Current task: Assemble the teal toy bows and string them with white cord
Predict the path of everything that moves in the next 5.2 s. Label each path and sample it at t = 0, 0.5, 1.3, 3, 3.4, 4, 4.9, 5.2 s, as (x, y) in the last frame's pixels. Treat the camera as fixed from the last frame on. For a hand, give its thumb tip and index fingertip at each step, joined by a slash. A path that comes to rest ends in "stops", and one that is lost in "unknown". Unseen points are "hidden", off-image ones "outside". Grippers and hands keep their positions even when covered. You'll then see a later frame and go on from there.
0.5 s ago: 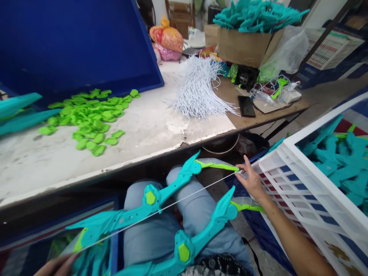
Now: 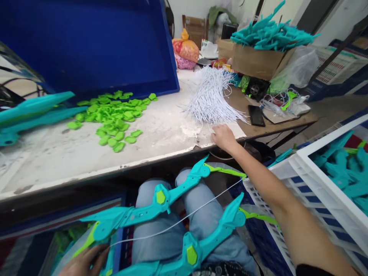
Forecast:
teal and green toy bow: (191, 255) (191, 255) (182, 251) (188, 247) (194, 240) (201, 239) (198, 242) (197, 256)
white cord: (177, 218) (190, 230) stops
white cord: hidden (226, 150) (246, 186) outside outside outside outside outside
right hand: (217, 137)/(216, 136) (236, 170)/(234, 170) (297, 238)/(293, 235) (277, 232)/(271, 218) outside outside/(156, 254) outside/(157, 257) outside/(146, 273)

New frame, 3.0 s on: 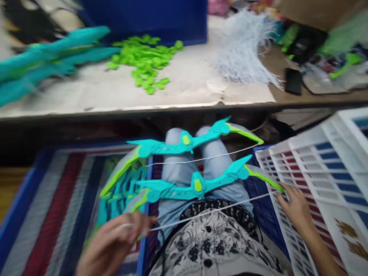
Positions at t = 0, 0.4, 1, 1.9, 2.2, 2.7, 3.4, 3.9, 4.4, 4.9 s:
teal and green toy bow: (198, 186) (202, 182) (210, 179) (207, 180) (206, 187) (186, 210) (153, 191) (167, 211) (163, 215) (179, 213)
white cord: (216, 210) (189, 231) (154, 228) (152, 221) (154, 236) (145, 249) (145, 241) (133, 241) (135, 243) (147, 241)
right hand: (279, 190)/(277, 179) (176, 200)/(165, 192) (182, 188)/(176, 177) (180, 192)/(177, 179) (176, 195)/(170, 183) (45, 228)/(71, 221) (58, 229)/(58, 235) (47, 209)/(52, 215) (38, 212)/(14, 218) (62, 220)/(69, 223)

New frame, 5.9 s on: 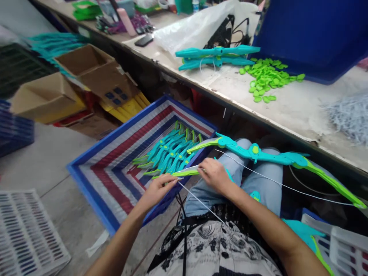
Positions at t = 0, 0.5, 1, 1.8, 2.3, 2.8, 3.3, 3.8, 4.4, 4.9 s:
teal and green toy bow: (255, 153) (255, 153) (255, 153) (261, 153) (262, 158) (262, 159) (259, 163) (252, 151) (245, 153) (252, 159)
white cord: (282, 185) (286, 186) (286, 183) (306, 167) (264, 144) (263, 146) (260, 150) (237, 153) (231, 154) (193, 127)
white cord: (204, 205) (201, 191) stops
left hand: (179, 179)/(180, 180) (231, 157)/(229, 156) (233, 151)/(233, 150) (240, 146)/(238, 148) (222, 110)/(220, 114) (222, 108)/(222, 111) (226, 107)/(220, 108) (213, 122)/(211, 123) (210, 129)/(216, 131) (196, 125)/(198, 131)
right hand: (202, 166)/(204, 169) (246, 169)/(247, 170) (244, 175)/(243, 178) (244, 155)/(240, 144) (256, 157)/(250, 148) (256, 157)/(250, 148) (254, 162)/(249, 151) (213, 120)/(210, 121) (235, 91)/(236, 95) (198, 130)/(197, 133)

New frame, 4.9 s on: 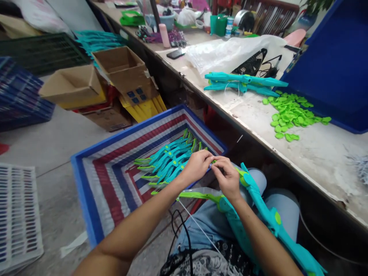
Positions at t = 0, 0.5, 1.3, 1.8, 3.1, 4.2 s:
teal and green toy bow: (275, 221) (277, 222) (282, 227) (280, 225) (280, 214) (280, 206)
teal and green toy bow: (244, 238) (244, 238) (244, 238) (244, 238) (266, 226) (258, 219)
white cord: (212, 163) (212, 162) (214, 161) (220, 180) (284, 185) (284, 185)
left hand: (213, 156)/(214, 162) (215, 157)/(212, 158) (218, 159)/(215, 161) (221, 164)/(218, 166) (256, 216)/(264, 204) (219, 216)/(226, 202)
right hand: (215, 164)/(213, 167) (214, 165)/(211, 167) (218, 161)/(213, 155) (222, 162)/(218, 165) (283, 217)/(271, 204) (279, 233)/(285, 207)

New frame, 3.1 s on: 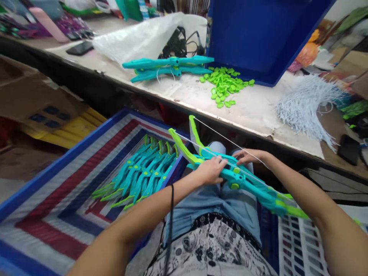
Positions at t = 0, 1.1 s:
teal and green toy bow: (234, 180) (239, 174)
left hand: (221, 176)/(224, 164) (182, 191)/(189, 177)
right hand: (237, 166)/(230, 162) (242, 179)/(238, 158)

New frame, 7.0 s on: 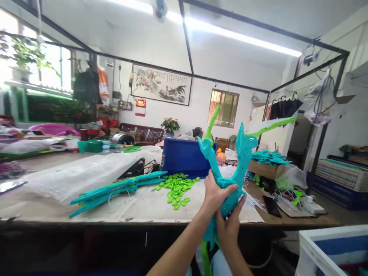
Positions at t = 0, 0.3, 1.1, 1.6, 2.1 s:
teal and green toy bow: hidden (210, 201) (202, 202) (200, 193) (148, 202)
teal and green toy bow: (229, 201) (209, 220) (205, 222) (212, 214) (228, 243)
right hand: (220, 205)/(245, 197) (192, 232)/(217, 219) (194, 237)/(212, 217) (205, 230)/(226, 212) (220, 256)/(224, 243)

